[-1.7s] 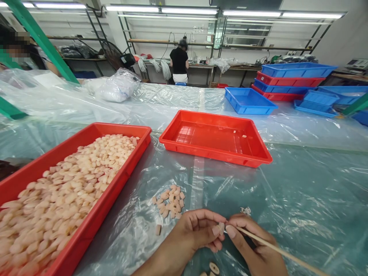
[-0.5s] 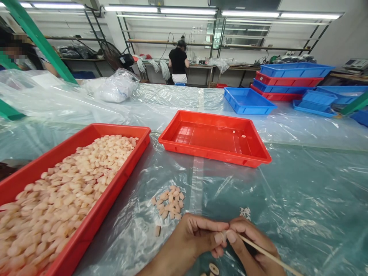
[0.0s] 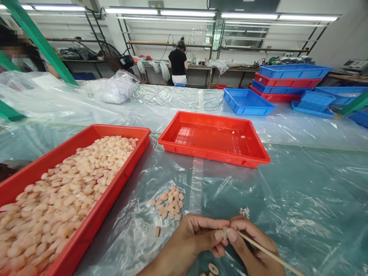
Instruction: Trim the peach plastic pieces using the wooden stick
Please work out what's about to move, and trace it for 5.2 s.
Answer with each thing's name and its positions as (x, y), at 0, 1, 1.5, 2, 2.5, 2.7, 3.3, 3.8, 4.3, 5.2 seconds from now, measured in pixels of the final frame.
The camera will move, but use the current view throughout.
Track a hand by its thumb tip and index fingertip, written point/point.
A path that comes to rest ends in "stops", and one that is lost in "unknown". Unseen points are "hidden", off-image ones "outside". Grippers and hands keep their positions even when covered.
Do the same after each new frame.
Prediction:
wooden stick: (269, 254) (254, 250) (255, 245) (288, 236) (273, 233) (282, 232) (276, 237) (270, 243) (288, 226) (286, 242)
left hand: (229, 232)/(233, 226) (229, 228)/(233, 222) (228, 227)/(232, 226) (237, 262)/(242, 267) (200, 218)/(209, 217) (178, 200)/(186, 204) (177, 203)/(183, 211) (222, 232)/(231, 230) (214, 245)/(223, 243) (217, 244)/(219, 244)
right hand: (229, 229)/(227, 243) (228, 231)/(228, 235) (232, 228)/(233, 232) (254, 205)/(256, 206) (245, 210)/(244, 207) (252, 203)/(249, 202) (246, 209)/(242, 209) (235, 223)/(229, 212) (228, 235)/(221, 238) (226, 240)/(215, 237)

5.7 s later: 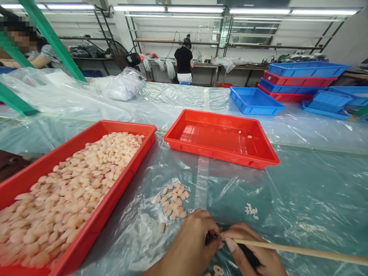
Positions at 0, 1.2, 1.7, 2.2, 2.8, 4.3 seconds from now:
wooden stick: (296, 250) hidden hidden hidden (255, 248) (283, 242)
peach plastic piece: (221, 244) (222, 240) (221, 233) (222, 224) (225, 229) (229, 230)
left hand: (218, 242)/(225, 244) (217, 241)/(223, 243) (218, 233)/(221, 236) (227, 223)/(231, 217) (234, 234)/(231, 226) (232, 228)/(237, 224)

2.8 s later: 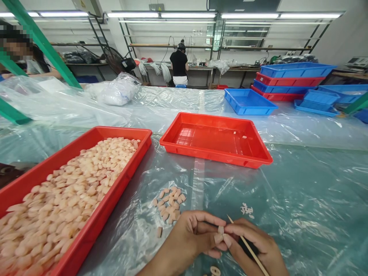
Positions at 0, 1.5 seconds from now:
wooden stick: (250, 248) (276, 240)
right hand: (225, 236)/(221, 235) (256, 212)/(246, 208)

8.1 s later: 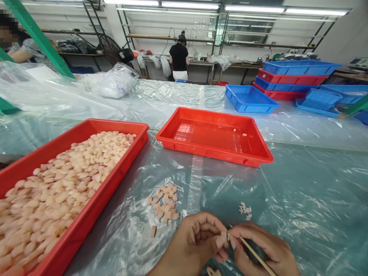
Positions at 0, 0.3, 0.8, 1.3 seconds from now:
wooden stick: (255, 254) (268, 243) (265, 242) (262, 241)
left hand: (232, 235)/(230, 238) (224, 230)/(228, 227) outside/(236, 265) (172, 199)/(179, 198)
right hand: (234, 235)/(230, 241) (248, 216)/(241, 215) (247, 218)/(240, 216) (241, 222)/(231, 206)

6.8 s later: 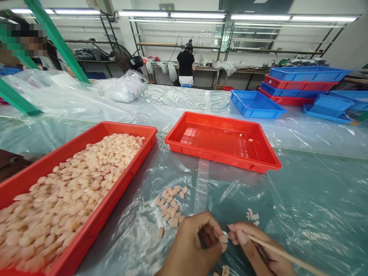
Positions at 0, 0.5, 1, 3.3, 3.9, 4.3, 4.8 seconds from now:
wooden stick: hidden hidden hidden (265, 242) (291, 250) (303, 238) (297, 248)
left hand: (223, 246)/(224, 242) (232, 237)/(226, 236) (234, 236)/(234, 229) (181, 192)/(186, 193) (193, 212)/(198, 217) (218, 240)/(228, 246) (216, 241)/(230, 249)

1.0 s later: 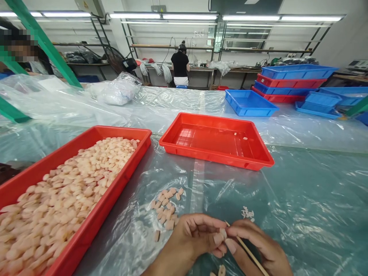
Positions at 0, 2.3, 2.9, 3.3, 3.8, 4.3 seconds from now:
wooden stick: hidden (260, 239) (284, 246) (294, 234) (290, 243) (289, 247)
left hand: (228, 235)/(229, 229) (176, 194)/(182, 195) (188, 214)/(194, 219) (214, 241)/(224, 246) (212, 241)/(226, 249) (212, 241)/(225, 246)

